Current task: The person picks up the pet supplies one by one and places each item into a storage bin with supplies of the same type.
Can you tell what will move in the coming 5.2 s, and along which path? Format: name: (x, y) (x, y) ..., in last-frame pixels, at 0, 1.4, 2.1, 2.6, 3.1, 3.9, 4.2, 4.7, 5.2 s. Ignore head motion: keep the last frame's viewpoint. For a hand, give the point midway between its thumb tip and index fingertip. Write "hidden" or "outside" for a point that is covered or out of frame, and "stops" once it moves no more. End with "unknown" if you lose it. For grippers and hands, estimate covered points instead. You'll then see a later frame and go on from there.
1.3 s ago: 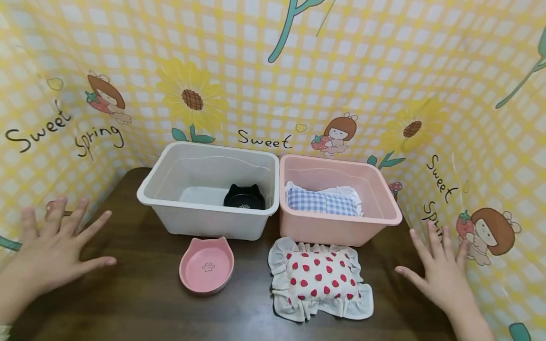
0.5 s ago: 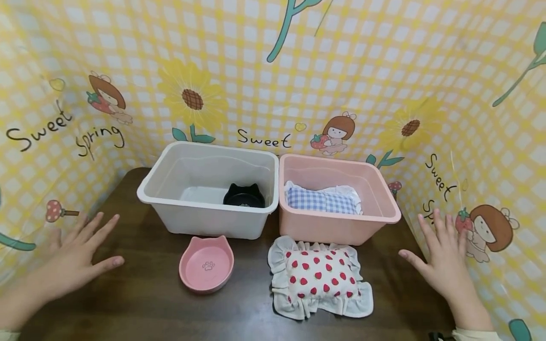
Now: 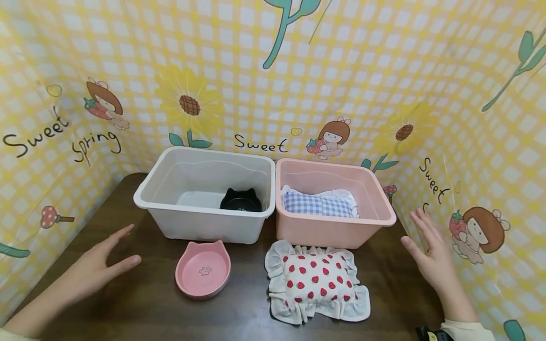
pink cat-ear pet bowl: (203, 269) (203, 269) (203, 269) (203, 270) (203, 270) (193, 275) (186, 271) (178, 249) (178, 216)
left hand: (130, 239) (184, 245) (188, 244) (189, 243) (188, 243) (180, 243) (173, 237) (166, 214) (166, 181)
right hand: (395, 225) (378, 218) stops

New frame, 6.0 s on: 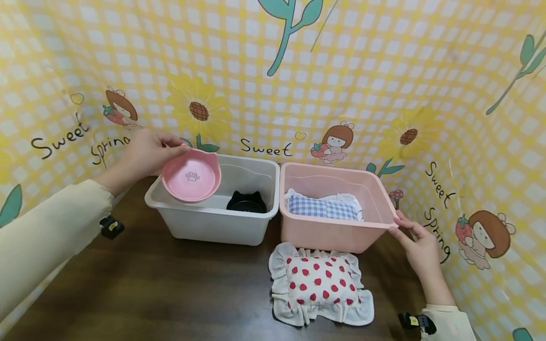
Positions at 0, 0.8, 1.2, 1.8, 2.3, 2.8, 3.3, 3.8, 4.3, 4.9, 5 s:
pink cat-ear pet bowl: (192, 175) (196, 180) (197, 187) (197, 192) (202, 193) (202, 195) stops
left hand: (182, 149) (191, 158) (195, 167) (195, 176) (199, 177) (198, 179) (200, 170) (198, 166) (206, 178) (232, 212) (236, 218)

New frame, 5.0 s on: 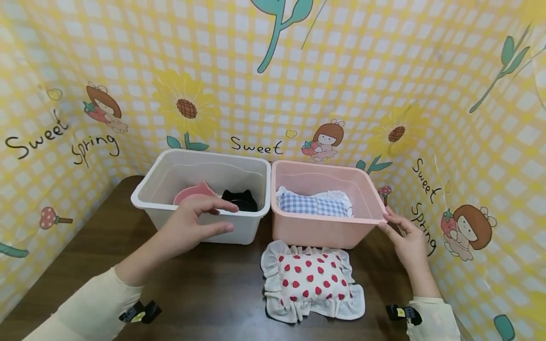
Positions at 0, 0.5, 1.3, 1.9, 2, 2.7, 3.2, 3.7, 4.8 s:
ruffled strawberry-print pillow: (313, 278) (313, 278) (313, 278) (313, 278) (313, 279) (314, 280) (312, 279) (309, 272) (309, 260)
left hand: (227, 218) (246, 243) (267, 272) (277, 283) (278, 282) (279, 281) (276, 277) (273, 271) (267, 259)

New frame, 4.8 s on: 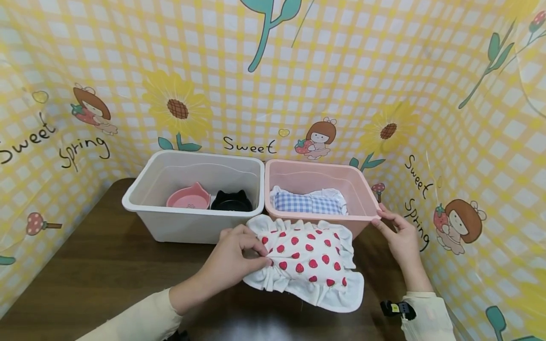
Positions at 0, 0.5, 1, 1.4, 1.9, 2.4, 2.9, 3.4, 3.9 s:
ruffled strawberry-print pillow: (304, 259) (306, 230) (309, 208) (313, 193) (320, 180) (320, 184) (319, 189) (326, 192) (320, 199)
left hand: (262, 259) (260, 233) (264, 211) (271, 195) (283, 181) (290, 182) (292, 187) (299, 184) (301, 192)

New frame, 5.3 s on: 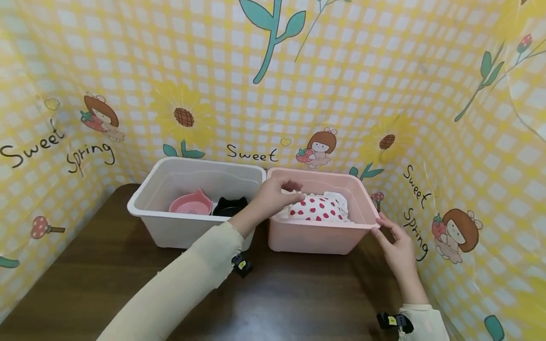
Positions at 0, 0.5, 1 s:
left hand: (295, 191) (290, 192) (283, 193)

